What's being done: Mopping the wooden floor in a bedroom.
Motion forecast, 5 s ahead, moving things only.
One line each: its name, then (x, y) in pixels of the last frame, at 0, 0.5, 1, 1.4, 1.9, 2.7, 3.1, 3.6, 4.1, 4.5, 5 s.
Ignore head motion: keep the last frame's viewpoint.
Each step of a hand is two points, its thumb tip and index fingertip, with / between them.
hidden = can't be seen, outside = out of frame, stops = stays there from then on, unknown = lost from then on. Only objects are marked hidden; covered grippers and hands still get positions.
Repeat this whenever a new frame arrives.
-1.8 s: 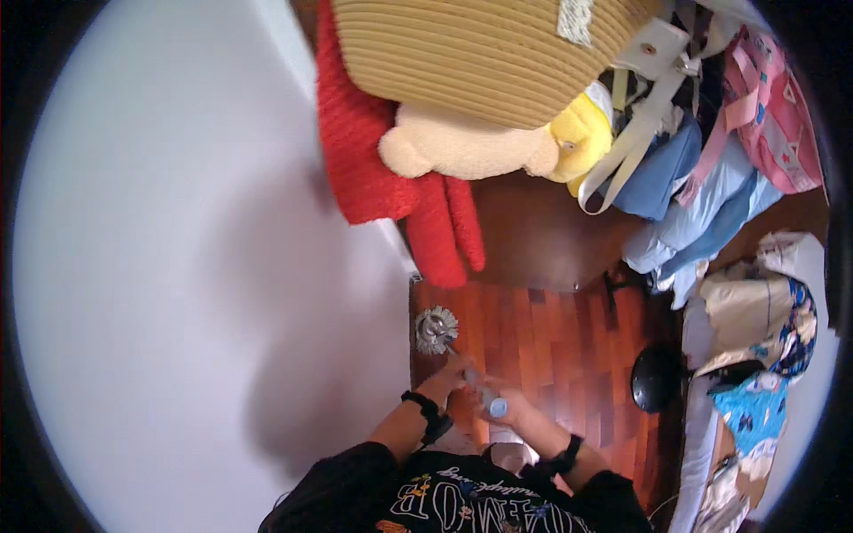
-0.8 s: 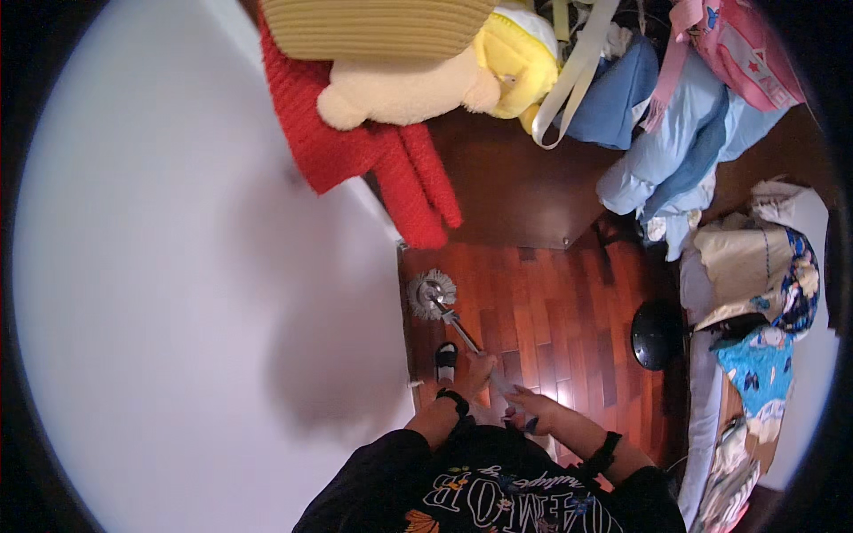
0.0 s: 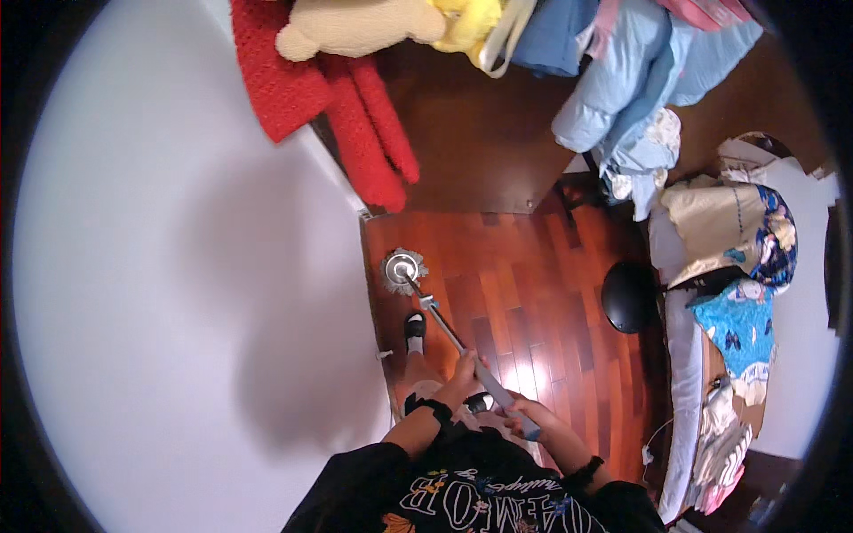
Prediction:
spin mop with gray handle: (429, 304) (413, 255) (442, 291) (476, 289) (485, 242) (600, 285) (597, 216) (605, 265) (558, 321) (469, 289) (443, 329)
left hand: (474, 343)/(474, 345) (454, 319)/(456, 325) (502, 354)/(501, 356) (517, 354)/(511, 355) (509, 312)/(506, 317) (598, 340)/(594, 341) (609, 272)/(607, 273) (632, 310)/(629, 315) (594, 329)/(595, 333) (525, 325)/(521, 319) (494, 357)/(493, 365)
right hand: (508, 402)/(498, 387) (465, 372)/(464, 359) (521, 406)/(520, 390) (531, 404)/(531, 389) (510, 365)/(511, 351) (603, 384)/(599, 381) (630, 294)/(627, 285) (664, 351)/(656, 337) (646, 369)/(633, 358) (547, 343)/(538, 338) (518, 406)/(514, 389)

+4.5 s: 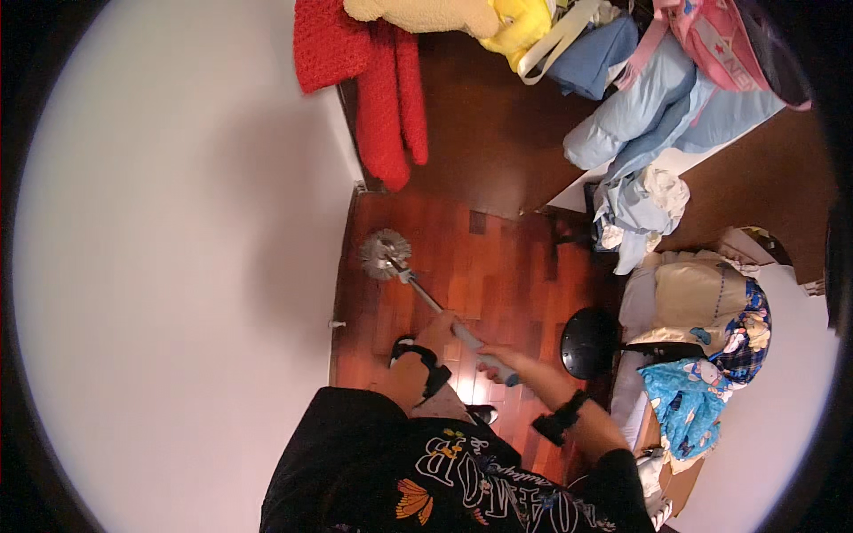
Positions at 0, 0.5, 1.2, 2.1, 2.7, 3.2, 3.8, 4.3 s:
spin mop with gray handle: (407, 276) (373, 309) (378, 347) (426, 361) (518, 335) (517, 250) (486, 390) (391, 395)
left hand: (457, 326)/(454, 318) (419, 351)/(416, 358) (437, 388)/(439, 390) (457, 402)/(458, 408) (539, 391)/(538, 398) (544, 305)/(540, 309) (528, 405)/(527, 410) (444, 420)/(448, 425)
right hand: (471, 347)/(465, 341) (431, 404)/(431, 387) (458, 450)/(457, 431) (483, 459)/(479, 442) (545, 442)/(543, 431) (572, 345)/(566, 344) (564, 451)/(563, 460) (474, 477)/(472, 470)

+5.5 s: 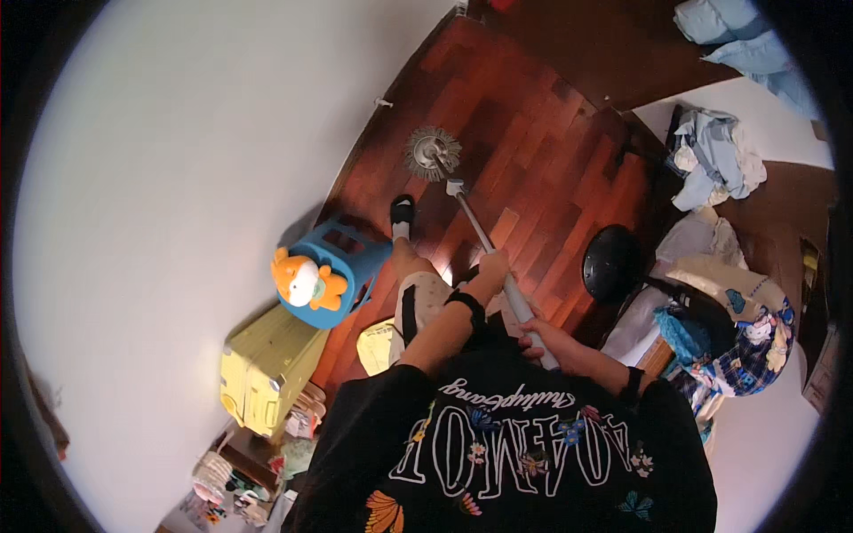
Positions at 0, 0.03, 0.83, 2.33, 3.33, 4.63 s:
spin mop with gray handle: (456, 189) (456, 188) (399, 89) (461, 74) (553, 94) (608, 205)
left hand: (507, 251)/(506, 255) (506, 250)/(505, 255) (407, 159)/(403, 164) (449, 122)/(442, 134) (532, 149)/(523, 154) (581, 261)/(570, 265)
right hand: (524, 325)/(523, 309) (524, 326)/(521, 312) (370, 203)/(391, 205) (417, 150)/(425, 156) (524, 167)/(525, 168) (567, 311)/(562, 311)

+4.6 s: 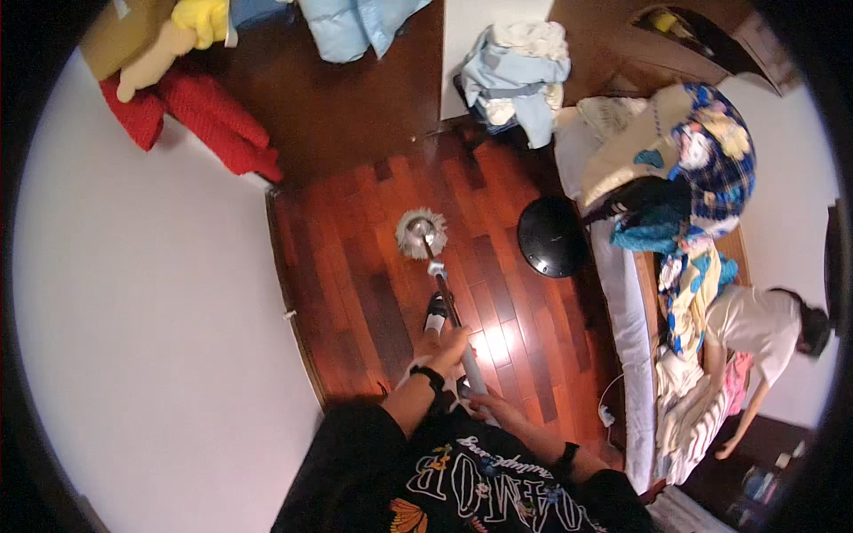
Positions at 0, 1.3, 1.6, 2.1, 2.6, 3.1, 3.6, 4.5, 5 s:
spin mop with gray handle: (437, 270) (519, 303) (510, 188) (491, 215) (386, 342) (301, 380) (408, 368) (456, 380) (353, 448)
left hand: (470, 324)/(470, 331) (532, 361)/(532, 362) (520, 251)/(516, 256) (512, 275)/(505, 281) (456, 367)/(458, 370) (378, 380)/(380, 384) (480, 399)/(483, 401) (511, 403)/(509, 401) (415, 442)/(415, 441)
right hand: (471, 391)/(473, 390) (539, 416)/(536, 423) (517, 290)/(515, 293) (519, 326)/(521, 317) (486, 433)/(483, 418) (366, 438)/(371, 426) (508, 450)/(505, 437) (536, 467)/(531, 457) (427, 497)/(425, 483)

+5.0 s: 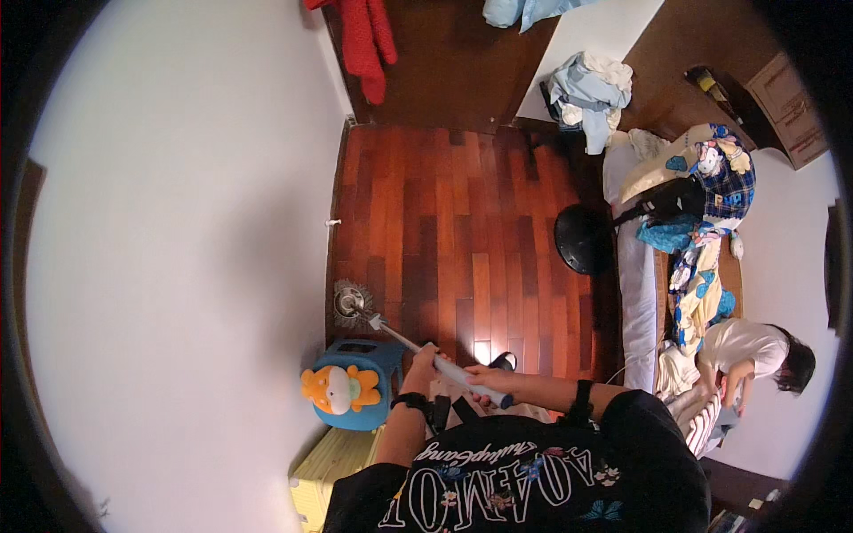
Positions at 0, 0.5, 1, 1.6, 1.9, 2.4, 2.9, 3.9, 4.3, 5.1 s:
spin mop with gray handle: (378, 322) (514, 321) (585, 336) (468, 348) (365, 345) (506, 347) (641, 362) (469, 425) (536, 421) (624, 412)
left hand: (437, 344)/(437, 345) (547, 373)/(545, 374) (591, 383)/(587, 384) (524, 360)/(524, 360) (423, 353)/(428, 356) (549, 377)/(544, 380) (638, 398)/(632, 399) (512, 436)/(509, 435) (559, 445)/(558, 443) (629, 449)/(622, 450)
right hand: (464, 374)/(459, 365) (577, 416)/(566, 412) (617, 428)/(608, 422) (574, 412)/(566, 406) (454, 413)/(453, 393) (586, 428)/(574, 422) (648, 441)/(646, 436) (540, 496)/(533, 484) (583, 498)/(579, 483) (640, 496)/(638, 481)

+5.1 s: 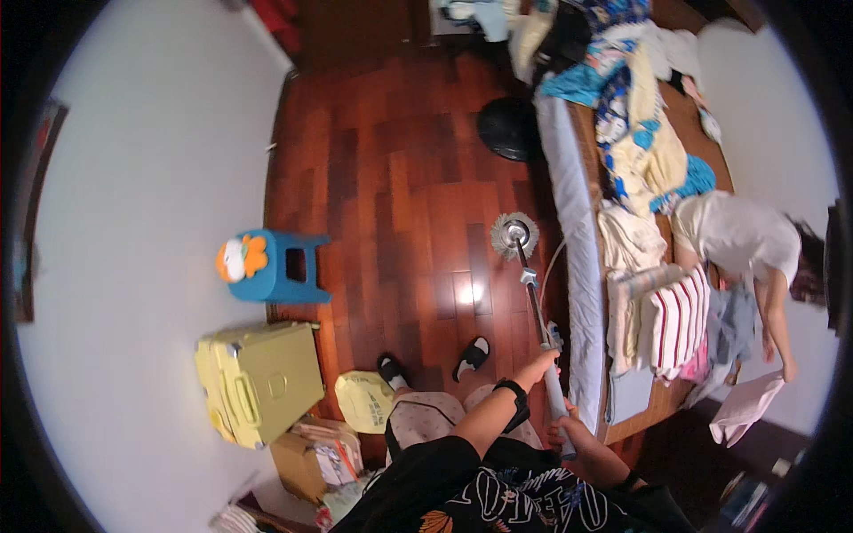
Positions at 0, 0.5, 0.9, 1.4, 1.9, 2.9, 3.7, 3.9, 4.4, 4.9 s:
spin mop with gray handle: (529, 277) (338, 301) (295, 283) (279, 196) (277, 157) (308, 107) (284, 47) (296, 52) (317, 76) (304, 62)
left hand: (559, 348)/(553, 352) (409, 338)/(413, 339) (358, 326)/(364, 329) (328, 218)/(331, 224) (328, 190)/(328, 194) (343, 144)/(345, 154) (304, 75)/(303, 78) (324, 77)/(322, 81) (359, 90)/(360, 102) (357, 67)/(356, 72)
right hand: (554, 419)/(557, 393) (400, 415)/(406, 390) (341, 392)/(357, 369) (299, 246)/(313, 239) (297, 191)/(307, 189) (303, 133)/(306, 147) (276, 56)/(274, 59) (294, 61)/(290, 68) (340, 77)/(344, 85) (330, 39)/(334, 49)

